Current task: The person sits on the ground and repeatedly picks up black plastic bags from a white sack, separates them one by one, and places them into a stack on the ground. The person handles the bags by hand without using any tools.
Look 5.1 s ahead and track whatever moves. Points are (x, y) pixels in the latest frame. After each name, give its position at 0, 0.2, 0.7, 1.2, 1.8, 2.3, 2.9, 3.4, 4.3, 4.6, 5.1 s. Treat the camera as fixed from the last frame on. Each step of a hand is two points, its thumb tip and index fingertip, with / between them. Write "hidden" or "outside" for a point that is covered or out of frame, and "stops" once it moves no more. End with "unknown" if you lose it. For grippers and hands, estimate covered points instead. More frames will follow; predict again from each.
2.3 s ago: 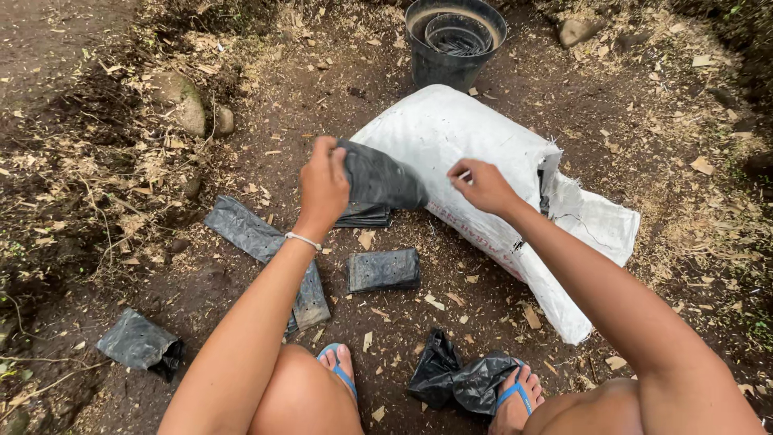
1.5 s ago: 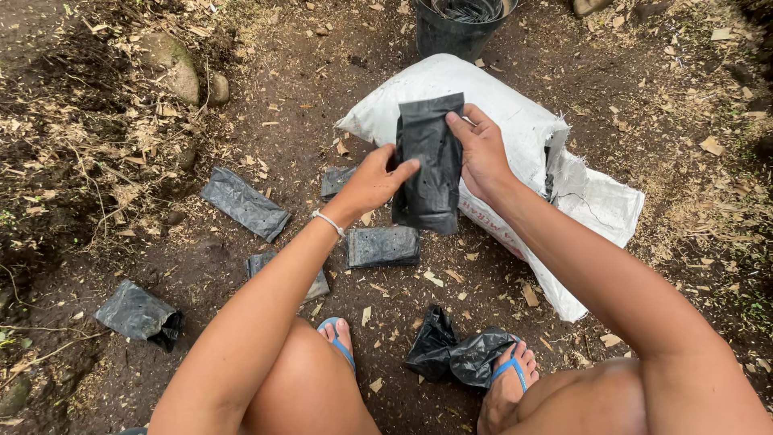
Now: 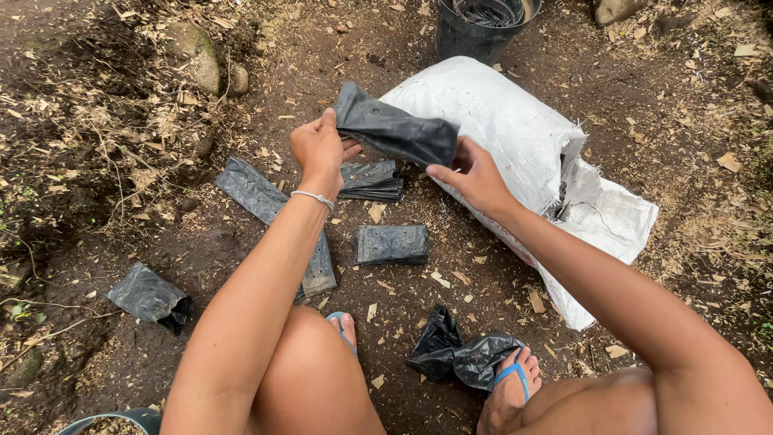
black plastic bag: (396, 130) (392, 134) (395, 137) (405, 129) (401, 138) (429, 133) (434, 150) (426, 177) (416, 174) (414, 188) (412, 150)
left hand: (329, 109)/(346, 117) (330, 107)/(347, 124) (331, 106)/(347, 127) (324, 116)/(320, 100) (328, 124)/(338, 120) (364, 147)/(373, 143) (390, 154)/(389, 152) (383, 158)/(397, 153) (367, 151)/(374, 143) (386, 158)/(379, 157) (371, 139)/(377, 148)
right hand: (437, 171)/(440, 158) (437, 166)/(444, 170) (441, 169)/(444, 163) (438, 166)/(443, 165) (438, 150)/(442, 161) (463, 138)/(476, 143) (444, 159)/(470, 117) (445, 186)/(452, 175) (448, 179)/(460, 131) (434, 176)/(437, 172) (468, 132)/(460, 138)

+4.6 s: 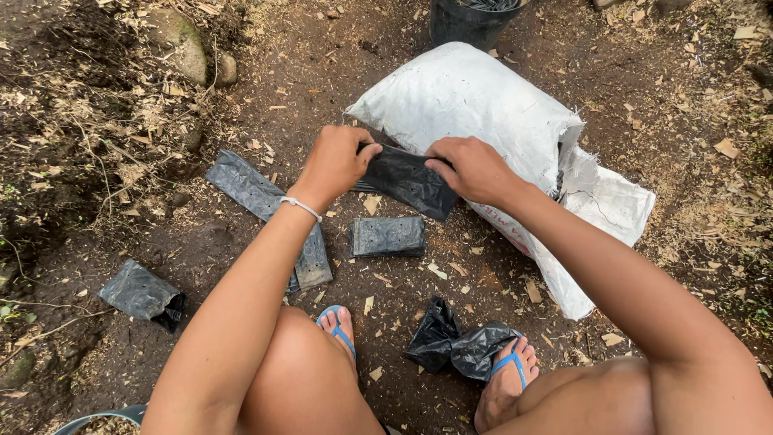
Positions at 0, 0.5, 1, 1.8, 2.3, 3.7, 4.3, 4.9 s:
black plastic bag: (408, 180) (405, 140) (389, 117) (424, 82) (400, 130) (385, 237) stops
black plastic bag: (432, 335) (432, 335) (432, 335) (432, 335) (432, 335) (432, 335) (452, 216) (429, 152)
left hand: (378, 149)/(371, 148) (363, 129)/(369, 139) (345, 112)/(355, 119) (406, 138)/(432, 149) (345, 130)/(359, 141) (363, 248)/(350, 223) (410, 230)/(400, 196) (390, 162)/(384, 151)
right hand: (428, 167)/(431, 163) (463, 121)/(454, 127) (448, 123)/(455, 119) (448, 94)/(436, 105) (445, 124)/(447, 117) (434, 314)/(451, 299) (473, 180)/(476, 178) (474, 129)/(475, 123)

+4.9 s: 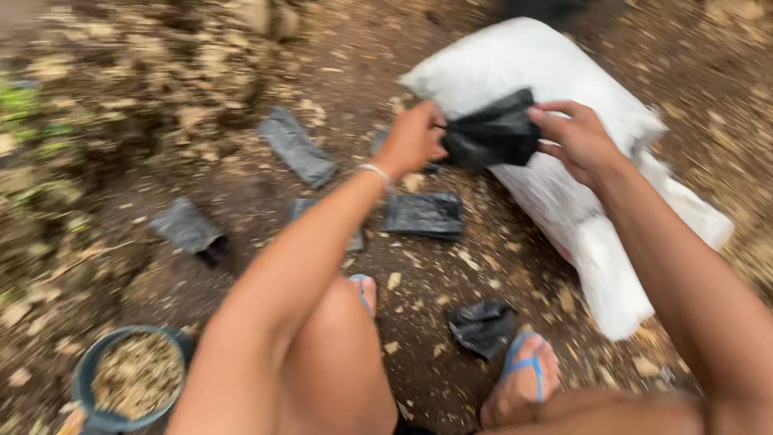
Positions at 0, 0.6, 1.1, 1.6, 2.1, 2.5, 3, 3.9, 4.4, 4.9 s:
black plastic bag: (489, 130) (433, 115) (451, 106) (432, 112) (445, 107) (457, 47) (501, 75) (422, 142) (329, 210) (317, 211)
left hand: (443, 138)/(439, 125) (424, 95)/(415, 88) (398, 86)/(400, 96) (383, 70)/(383, 71) (382, 69)/(382, 69) (403, 57)/(386, 44) (459, 126)/(445, 99) (391, 90)/(383, 96) (312, 136)/(294, 125) (41, 111)/(40, 102)
right hand: (540, 114)/(542, 108) (446, 124)/(456, 115) (505, 118)/(518, 123) (502, 112)/(494, 107) (511, 102)/(510, 106) (489, 98)/(441, 138) (505, 73)/(499, 79) (461, 162)/(463, 166) (363, 237)/(366, 227) (380, 247)/(393, 234)

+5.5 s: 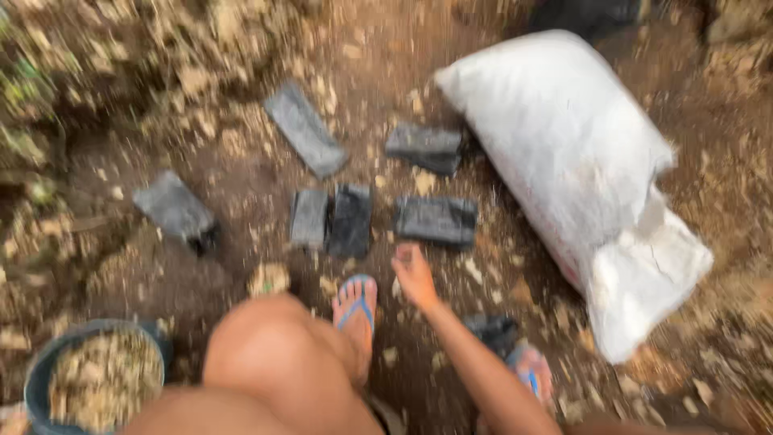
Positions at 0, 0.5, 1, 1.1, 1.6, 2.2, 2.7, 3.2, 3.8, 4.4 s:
crumpled black plastic bag: (493, 334) (493, 334) (480, 341) (478, 342) (493, 287) (518, 198) outside (706, 20) outside outside
right hand: (391, 255)/(399, 242) (396, 258)/(400, 250) (439, 289)/(442, 279) (466, 313)/(473, 291) (498, 287)/(508, 270) (517, 192)/(524, 178) (675, 25)/outside (701, 4)/outside outside (738, 8)/(695, 39)

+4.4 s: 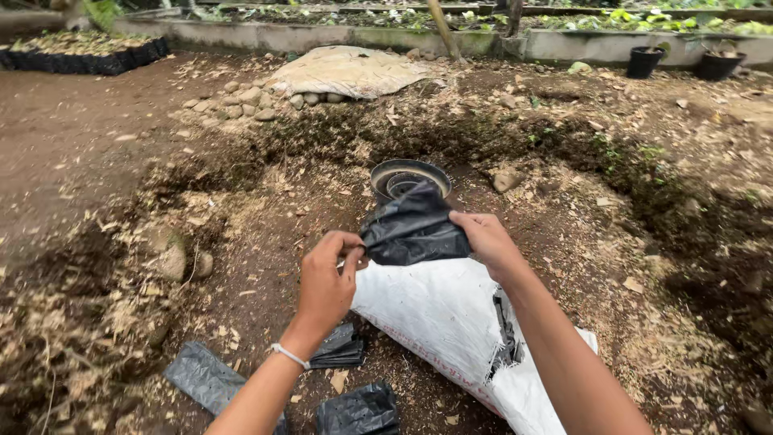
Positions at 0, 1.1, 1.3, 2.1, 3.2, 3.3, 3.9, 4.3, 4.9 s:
crumpled black plastic bag: (413, 227) (392, 292) (391, 291) (356, 300) (343, 264) (347, 259) (344, 258) (350, 257) (359, 265)
left hand: (357, 249)/(358, 245) (342, 309)/(342, 309) (338, 303)/(337, 305) (304, 298)/(306, 300) (298, 292)/(306, 292) (305, 293)/(314, 293) (338, 314)/(346, 320) (348, 312)/(355, 315) (326, 305)/(340, 305)
right hand: (450, 215)/(444, 233) (429, 261)/(424, 269) (429, 251)/(425, 266) (407, 288)/(404, 285) (384, 292)/(376, 307) (372, 300)/(357, 310) (355, 287)/(352, 283) (373, 264)/(376, 257) (401, 265)/(398, 261)

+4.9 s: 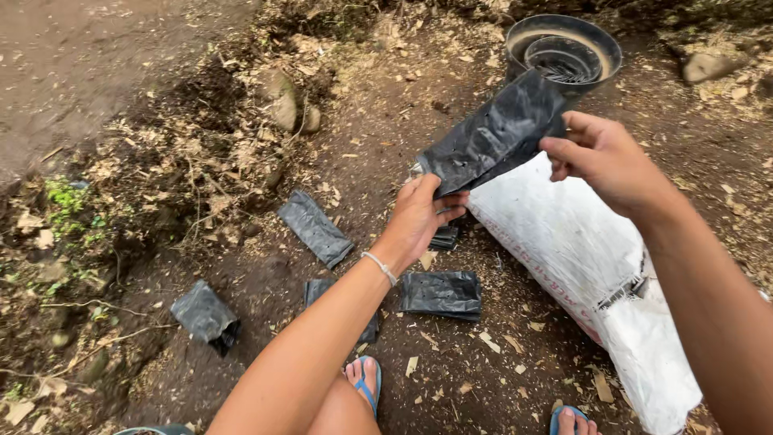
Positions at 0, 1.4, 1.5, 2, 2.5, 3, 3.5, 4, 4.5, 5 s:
crumpled black plastic bag: (493, 133) (524, 135) (525, 137) (500, 176) (447, 244) (369, 314) (375, 305) (384, 313) (385, 323) (383, 323)
left hand: (437, 177)/(451, 180) (480, 206)/(484, 204) (474, 200)/(476, 192) (469, 197)/(460, 183) (383, 172)/(377, 167) (332, 258)/(325, 250) (368, 306)/(354, 297) (384, 346)/(377, 310) (389, 358)/(374, 306) (387, 366)/(374, 305)
right hand: (545, 144)/(541, 139) (543, 120)/(528, 118) (540, 126)/(527, 125) (522, 158)/(517, 145) (455, 245)/(452, 238) (368, 312)/(381, 301) (379, 304)/(394, 297) (388, 315)/(399, 292) (382, 344)/(391, 308) (379, 348)/(382, 314)

